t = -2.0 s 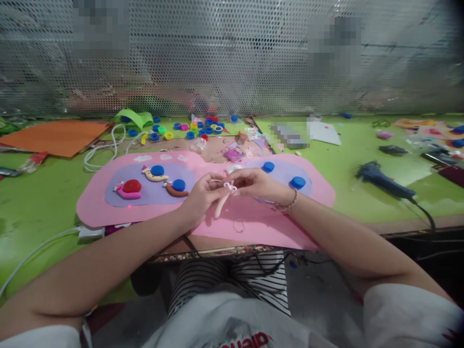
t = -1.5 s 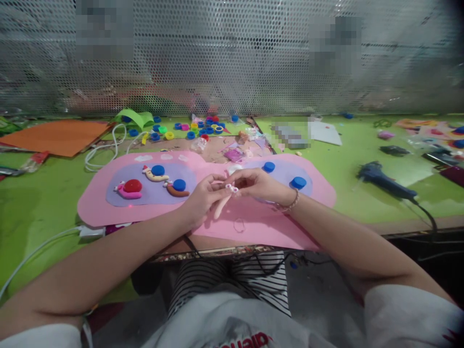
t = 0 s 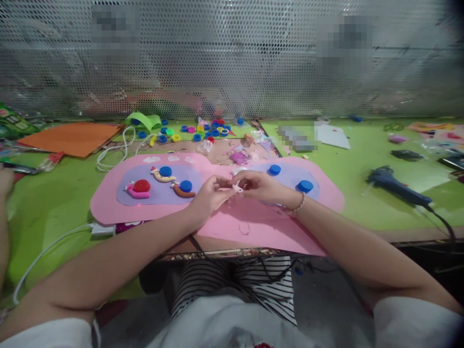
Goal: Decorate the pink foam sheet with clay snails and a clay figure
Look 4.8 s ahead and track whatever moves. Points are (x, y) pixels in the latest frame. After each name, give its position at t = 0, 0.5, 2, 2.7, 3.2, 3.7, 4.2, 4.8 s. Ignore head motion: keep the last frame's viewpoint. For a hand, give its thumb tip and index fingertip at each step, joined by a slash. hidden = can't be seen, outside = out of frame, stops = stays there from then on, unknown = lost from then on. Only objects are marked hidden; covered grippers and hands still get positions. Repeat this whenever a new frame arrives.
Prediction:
peach clay snail figure with eyes: (232, 193) (231, 198) (230, 195) (227, 204) stops
plastic bag of purple clay: (239, 157) (239, 157) (245, 141) (221, 177) (220, 183) (228, 192) (227, 193) (222, 185)
left hand: (237, 190)/(229, 183) (237, 192)/(229, 183) (235, 192)/(229, 182) (218, 173)/(209, 164) (225, 179)/(221, 176) (243, 199)/(236, 184) (248, 201)/(240, 189) (235, 183)/(237, 183)
right hand: (238, 195)/(232, 186) (240, 190)/(232, 184) (251, 166)/(249, 145) (252, 188)/(235, 186) (240, 186)/(234, 180) (240, 196)/(236, 197) (244, 196)/(237, 198) (247, 189)/(242, 191)

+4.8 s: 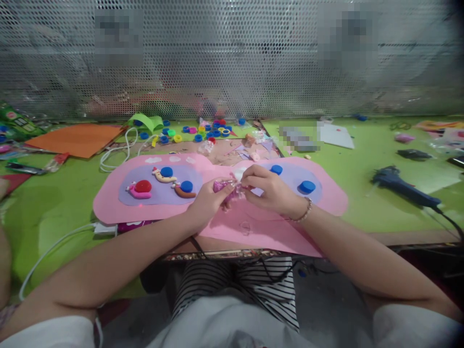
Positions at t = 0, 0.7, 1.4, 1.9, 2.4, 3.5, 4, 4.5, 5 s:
left hand: (235, 184)/(237, 183) (231, 180)/(231, 179) (228, 175)/(225, 185) (233, 184)/(228, 180) (232, 181)/(227, 180) (236, 187)/(227, 184) stops
right hand: (247, 190)/(242, 191) (242, 187)/(238, 184) (242, 185)/(237, 184) (240, 180)/(242, 180) (236, 190)/(231, 186) (241, 188)/(239, 191) (242, 183)/(242, 185) (240, 184)/(238, 183) (242, 184)/(237, 186)

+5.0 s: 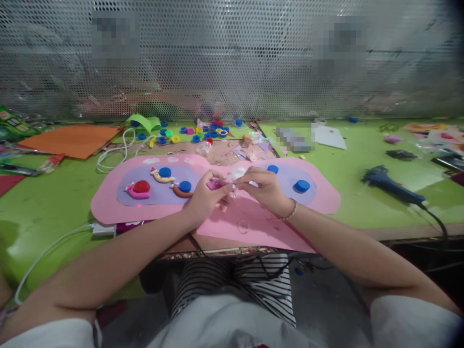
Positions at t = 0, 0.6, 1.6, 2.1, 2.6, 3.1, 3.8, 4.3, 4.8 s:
plastic bag of purple clay: (218, 184) (223, 184) (218, 184) (209, 179) (211, 181) (213, 181) (214, 181) (217, 182) (220, 185)
left hand: (234, 185)/(223, 181) (233, 188)/(225, 179) (235, 187)/(223, 185) (226, 178)/(213, 178) (226, 180)/(215, 180) (229, 179)/(218, 181) (224, 180)/(217, 178) (229, 182)/(221, 180) (234, 185)/(227, 184)
right hand: (239, 183)/(235, 186) (235, 186)/(232, 184) (238, 186)/(237, 189) (252, 162)/(253, 164) (279, 228)/(279, 220) unknown

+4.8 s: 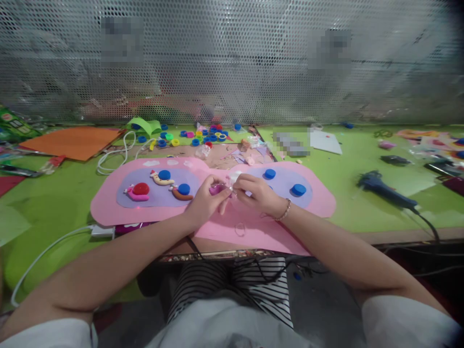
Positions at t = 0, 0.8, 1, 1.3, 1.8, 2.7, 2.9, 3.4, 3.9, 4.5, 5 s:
peach clay snail figure with eyes: (223, 206) (223, 206) (223, 206) (223, 206) (227, 198) (227, 198) (226, 199) (226, 198) (226, 193) (226, 184) (221, 183)
plastic bag of purple clay: (218, 189) (216, 187) (214, 184) (215, 186) (236, 175) (236, 172) (225, 175) stops
left hand: (231, 189)/(225, 187) (230, 187)/(221, 186) (226, 184)/(219, 183) (224, 185)/(219, 180) (231, 205)/(230, 192) (230, 197)/(230, 190) (230, 198)/(230, 191) (229, 201)/(234, 195) (232, 194)/(232, 185) (230, 189)/(229, 186) (226, 189)/(218, 184)
right hand: (237, 190)/(236, 196) (239, 181)/(243, 193) (242, 172)/(240, 179) (230, 188)/(229, 193) (246, 163)/(244, 167) (250, 162)/(252, 162) (251, 161)/(252, 165) (242, 169)/(239, 165) (240, 173)/(245, 177) (242, 171)/(245, 169) (239, 174)/(241, 170)

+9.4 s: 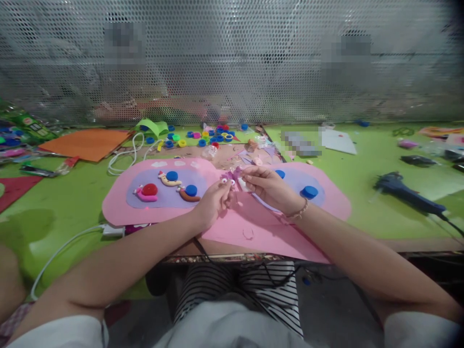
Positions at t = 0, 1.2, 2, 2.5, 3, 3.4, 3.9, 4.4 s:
peach clay snail figure with eyes: (225, 189) (225, 188) (224, 189) (224, 188) (225, 189) (225, 189) (229, 188) (235, 196)
left hand: (232, 180)/(233, 189) (236, 186)/(230, 186) (229, 177)/(230, 189) (233, 180)/(231, 187) (235, 182)/(230, 189) (235, 184)/(229, 190) (239, 193)/(234, 188) (247, 201)/(236, 197)
right hand: (247, 179)/(245, 174) (247, 174)/(246, 173) (246, 177)/(245, 173) (246, 176)/(245, 174) (246, 175)/(245, 176) (245, 175)/(244, 176) (246, 175)/(242, 174) (243, 187)/(233, 180)

